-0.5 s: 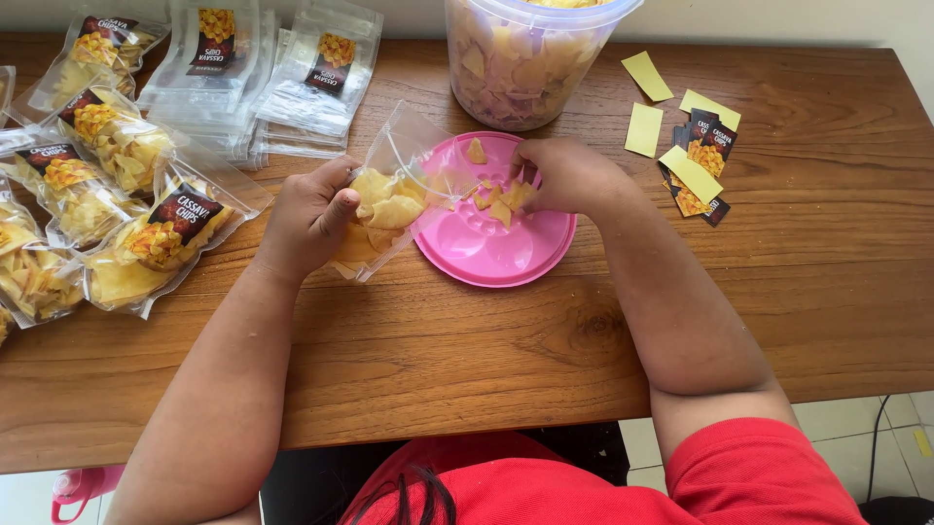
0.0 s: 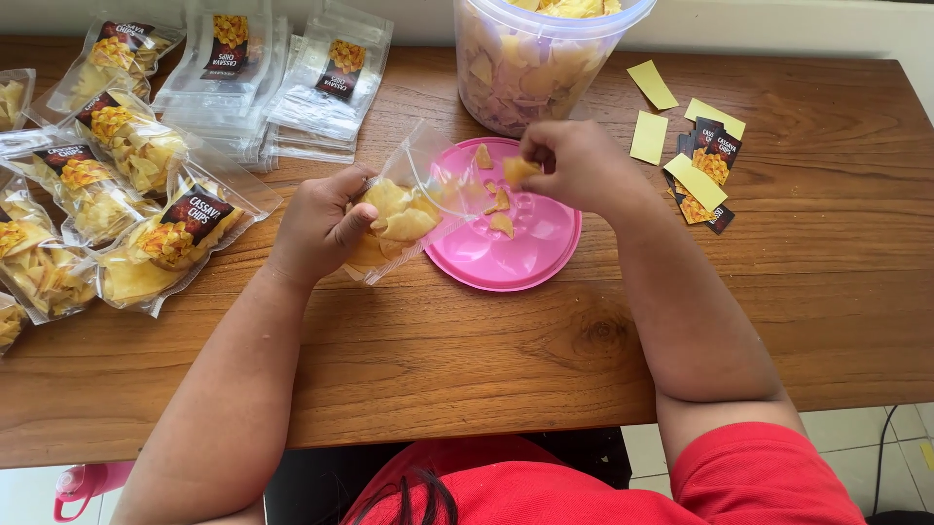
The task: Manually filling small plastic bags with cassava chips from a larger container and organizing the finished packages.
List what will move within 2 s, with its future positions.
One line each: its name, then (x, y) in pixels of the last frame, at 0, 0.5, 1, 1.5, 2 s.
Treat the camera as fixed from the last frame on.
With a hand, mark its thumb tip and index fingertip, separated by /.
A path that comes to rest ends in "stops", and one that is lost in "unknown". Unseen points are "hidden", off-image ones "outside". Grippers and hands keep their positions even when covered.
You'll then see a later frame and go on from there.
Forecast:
clear unlabeled plastic bag of chips: (400, 209) (412, 218) (419, 224) (420, 235) (414, 228)
pinch of cassava chips: (518, 171) (481, 202) (472, 207) hidden hidden
left hand: (376, 208)/(382, 187) (400, 228)/(395, 185) (409, 233)/(409, 183) (415, 238)/(407, 192) (408, 232)/(405, 202)
right hand: (520, 196)/(529, 168) (476, 218)/(485, 200) (486, 197)/(506, 224) (464, 251)/(465, 236) (467, 228)/(475, 229)

